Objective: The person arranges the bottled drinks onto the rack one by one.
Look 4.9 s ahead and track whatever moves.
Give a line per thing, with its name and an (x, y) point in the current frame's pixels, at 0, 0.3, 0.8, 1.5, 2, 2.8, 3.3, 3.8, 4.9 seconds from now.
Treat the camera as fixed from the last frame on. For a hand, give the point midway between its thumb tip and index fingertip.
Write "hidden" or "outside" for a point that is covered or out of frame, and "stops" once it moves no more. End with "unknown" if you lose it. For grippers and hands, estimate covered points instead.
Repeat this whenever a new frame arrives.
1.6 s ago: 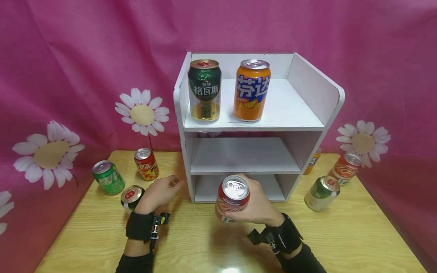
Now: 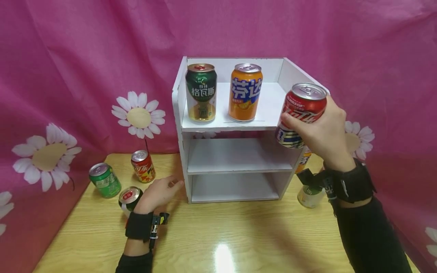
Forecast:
red Coca-Cola can: (300, 116) (297, 103) (293, 99) (292, 96) (290, 94) stops
right hand: (291, 107) (291, 93) (290, 90) (289, 90) (284, 94) (287, 93) (286, 96) (286, 96) (285, 100)

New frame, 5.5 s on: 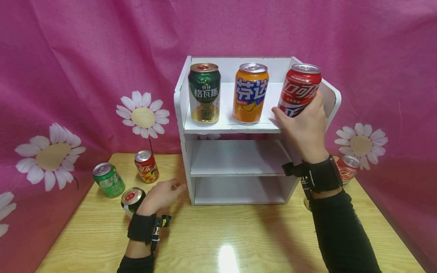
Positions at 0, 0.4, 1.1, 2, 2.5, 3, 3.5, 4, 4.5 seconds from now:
left hand: (188, 182) (188, 182) (187, 182) (187, 182) (188, 183) (188, 183) (190, 183) (189, 183) (184, 191)
right hand: (292, 100) (291, 101) (291, 101) (291, 101) (291, 102) (292, 102) (294, 103) (295, 108) (299, 171)

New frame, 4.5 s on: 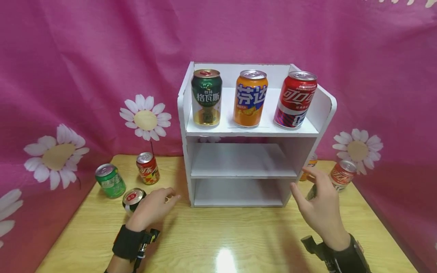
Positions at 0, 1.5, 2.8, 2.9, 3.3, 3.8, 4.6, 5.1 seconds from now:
green and gold kvass can: (313, 193) (318, 198) (326, 191) (327, 190) (319, 187) (295, 181) (278, 167) (267, 161)
right hand: (296, 173) (317, 186) unknown

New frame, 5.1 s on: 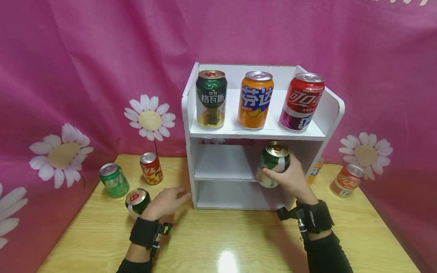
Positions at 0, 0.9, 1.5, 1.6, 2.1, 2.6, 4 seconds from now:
green and gold kvass can: (272, 165) (263, 160) (255, 159) (254, 158) (244, 158) (233, 157) (222, 155)
right hand: (269, 158) (257, 159) (249, 158) (248, 158) (240, 156) (230, 157) (221, 152)

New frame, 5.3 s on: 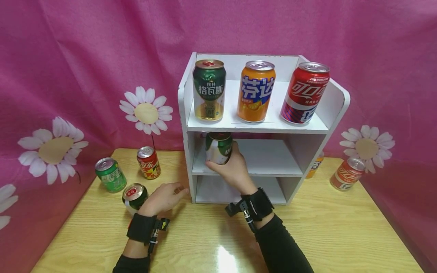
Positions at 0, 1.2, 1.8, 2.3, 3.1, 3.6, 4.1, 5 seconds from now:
green and gold kvass can: (218, 149) (217, 149) (217, 150) (215, 149) (212, 150) (212, 149) (210, 149) (208, 149)
left hand: (191, 186) (191, 186) (191, 186) (191, 186) (192, 187) (192, 187) (192, 188) (195, 197)
right hand: (218, 152) (218, 151) (218, 152) (216, 152) (214, 150) (216, 153) (214, 153) (229, 162)

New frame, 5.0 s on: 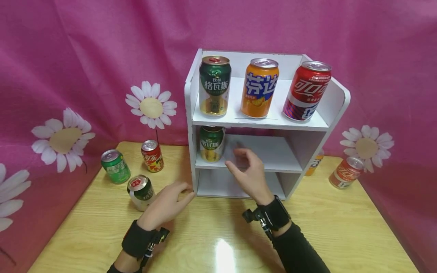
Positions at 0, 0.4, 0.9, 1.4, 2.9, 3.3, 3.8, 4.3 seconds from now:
green and gold kvass can: (142, 193) (142, 193) (142, 193) (143, 194) (202, 181) (233, 165) (250, 157) (250, 150)
left hand: (197, 190) (186, 193) (158, 182) (151, 180) (213, 173) (242, 159) (257, 151) (257, 139)
right hand: (231, 157) (260, 196) (277, 199) (278, 199) (281, 198) stops

